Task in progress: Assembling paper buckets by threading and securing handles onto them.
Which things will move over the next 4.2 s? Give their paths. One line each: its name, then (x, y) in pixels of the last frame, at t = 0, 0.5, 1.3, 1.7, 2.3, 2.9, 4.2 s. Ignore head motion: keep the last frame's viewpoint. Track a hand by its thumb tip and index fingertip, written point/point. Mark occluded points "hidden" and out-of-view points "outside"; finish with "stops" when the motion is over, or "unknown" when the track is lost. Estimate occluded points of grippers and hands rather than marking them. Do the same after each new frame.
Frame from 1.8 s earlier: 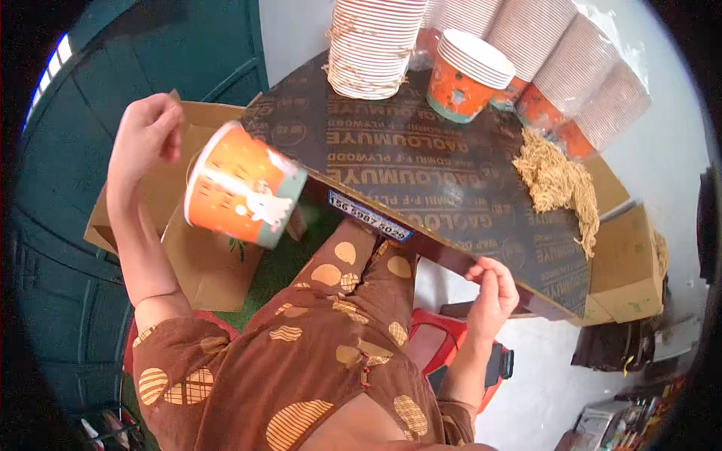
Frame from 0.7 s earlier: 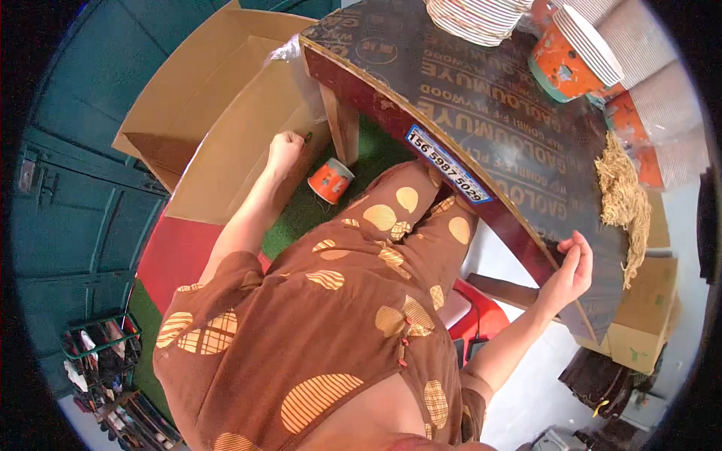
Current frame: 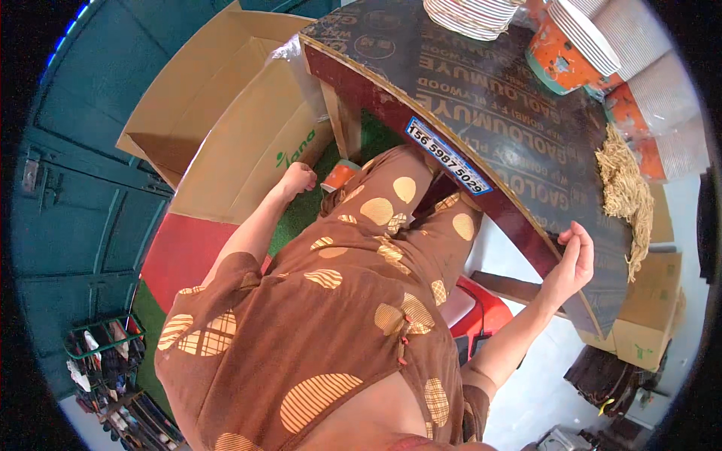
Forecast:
orange paper bucket with twine handle: (341, 175) (341, 175) (341, 175) (341, 175) (341, 175) hidden (415, 205)
left hand: (315, 174)/(314, 179) (308, 174)/(310, 180) (305, 188)/(309, 193) (304, 179)/(305, 184) (413, 215)/(392, 209) (453, 173)/(450, 177) (402, 205)/(411, 203)
right hand: (575, 235)/(574, 222) (572, 235)/(571, 222) (564, 230)/(564, 219) (561, 226)/(561, 215) (563, 230)/(562, 220) (559, 229)/(558, 221) (552, 226)/(552, 219)

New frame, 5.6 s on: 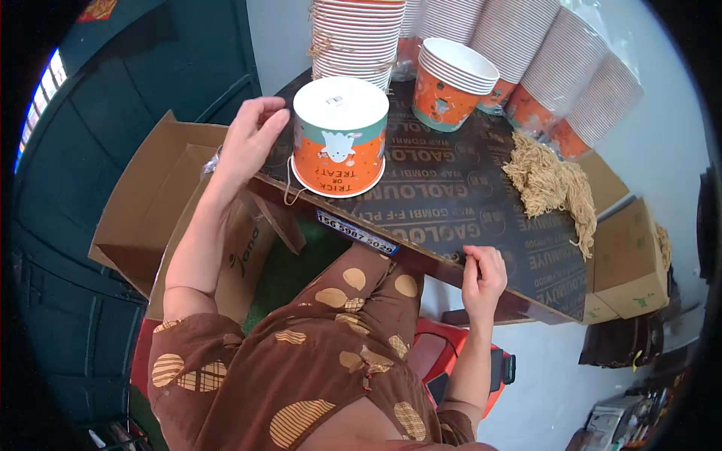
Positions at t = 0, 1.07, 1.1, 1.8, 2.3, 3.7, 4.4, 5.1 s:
orange paper bucket with twine handle: (338, 140) outside outside outside outside outside outside hidden
short stack of orange paper buckets: (451, 86) (451, 86) (451, 86) (451, 86) (451, 86) (468, 130) (463, 157) (452, 152)
orange paper bucket: hidden hidden hidden hidden hidden hidden (501, 182) (523, 201)
left hand: (287, 118)/(279, 103) outside outside outside outside (478, 123)/(481, 119) (483, 190)/(526, 138) (482, 176)/(503, 119)

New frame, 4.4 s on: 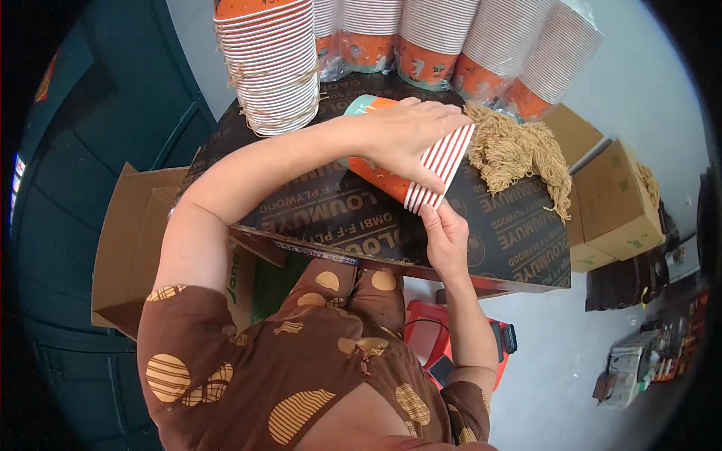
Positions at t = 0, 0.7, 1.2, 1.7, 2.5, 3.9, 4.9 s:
short stack of orange paper buckets: (404, 156) (392, 152) (380, 152) (403, 87) (414, 89) stops
orange paper bucket: (451, 171) (481, 185) (497, 182) (477, 174) (395, 156) stops
left hand: (431, 186)/(471, 120) (429, 171)/(443, 103) (393, 180)/(444, 123) (386, 83)/(366, 54) (369, 131)/(379, 118) (339, 171)/(359, 154) (384, 183)/(384, 176)
right hand: (423, 207)/(418, 210) (498, 227)/(484, 223) (510, 224)/(503, 226) (492, 220)/(492, 215) (482, 168)/(492, 139) (512, 196)/(512, 187) (383, 290)/(386, 286)

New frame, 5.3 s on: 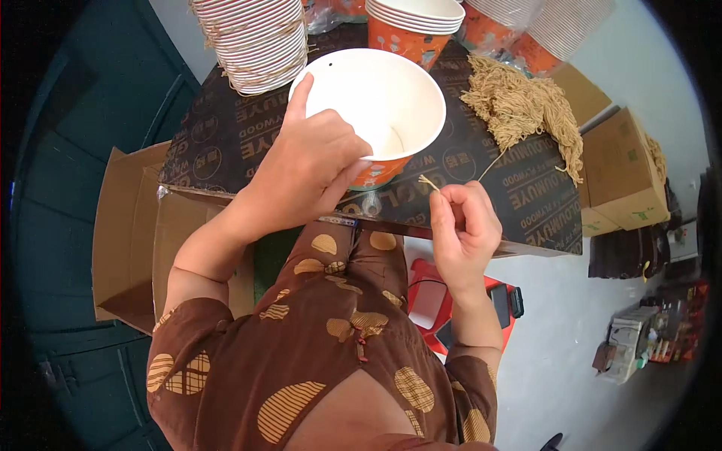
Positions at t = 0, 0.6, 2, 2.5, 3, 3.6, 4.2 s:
piece of tan twine: (478, 180) (468, 215) (460, 222) (453, 234) (452, 233) (484, 188) (484, 186)
left hand: (354, 158)/(361, 155) (395, 224)/(362, 261) (380, 217)/(382, 221) (398, 225)/(375, 250) (384, 241)/(378, 246) (354, 209)/(351, 209) (341, 204)/(340, 205)
right hand: (435, 196)/(441, 199) (413, 235)/(420, 236) (410, 244)/(415, 244) (399, 254)/(407, 254) (400, 254)/(405, 252) (438, 186)/(440, 187) (428, 178)/(433, 179)

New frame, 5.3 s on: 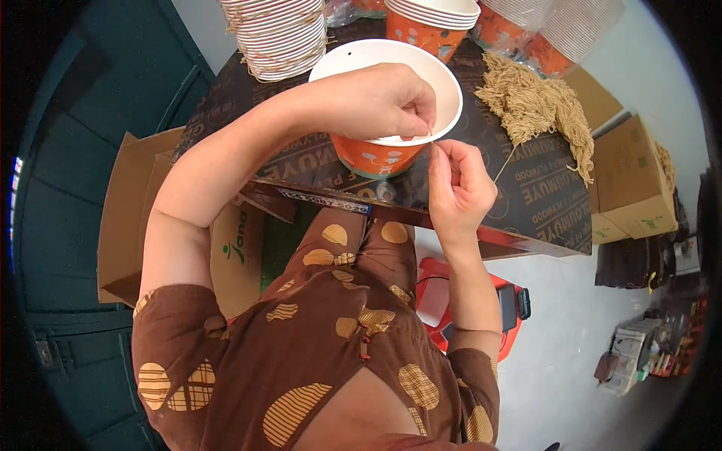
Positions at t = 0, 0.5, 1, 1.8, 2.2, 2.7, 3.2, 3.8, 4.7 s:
orange paper bucket: (384, 109) (380, 121) (304, 243) (347, 266) stops
piece of tan twine: (496, 176) (499, 177) (441, 249) (381, 285) (396, 281) (415, 270) (402, 241) (398, 257) (398, 250)
left hand: (416, 133)/(418, 128) (418, 152)/(415, 148) (329, 318)/(325, 313) (374, 259)/(366, 262) (389, 255)/(385, 260) (400, 262)/(394, 265) (396, 271)/(394, 268) (390, 262)/(388, 263) (390, 263)/(390, 257)
right hand: (434, 149)/(438, 146) (433, 159)/(443, 150) (346, 308)/(353, 296) (385, 273)/(399, 257) (408, 286)/(415, 287) (434, 265)/(434, 280) (411, 226)/(406, 237) (404, 268)/(405, 259) (401, 262)/(402, 262)

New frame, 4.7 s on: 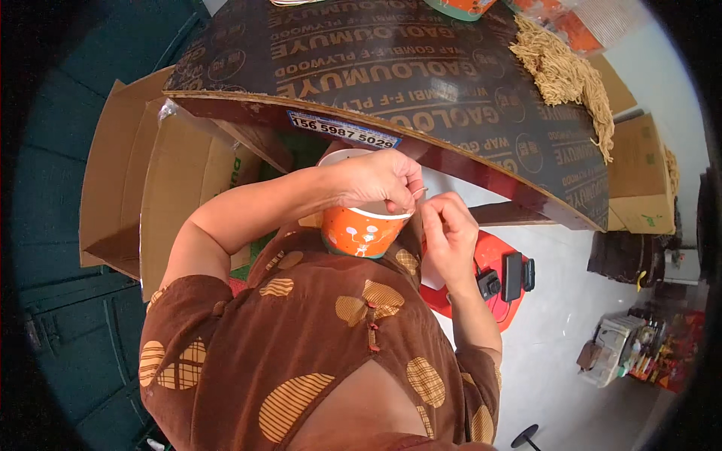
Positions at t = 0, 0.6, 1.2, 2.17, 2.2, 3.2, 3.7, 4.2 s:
piece of tan twine: (423, 196) (424, 200) (423, 199) (412, 215) stops
left hand: (413, 210)/(413, 203) (414, 199)/(414, 193) (414, 202)/(410, 195) (392, 190)/(388, 188) (392, 190)/(388, 188) (400, 215)/(403, 210) (407, 209)/(409, 205) (409, 209)/(403, 198)
right hand: (425, 209)/(426, 210) (416, 208)/(412, 207) (417, 207)/(419, 209) (419, 229)/(421, 224) (419, 230)/(421, 225) (422, 216)/(427, 215) (415, 216)/(422, 214) (414, 216)/(419, 215)

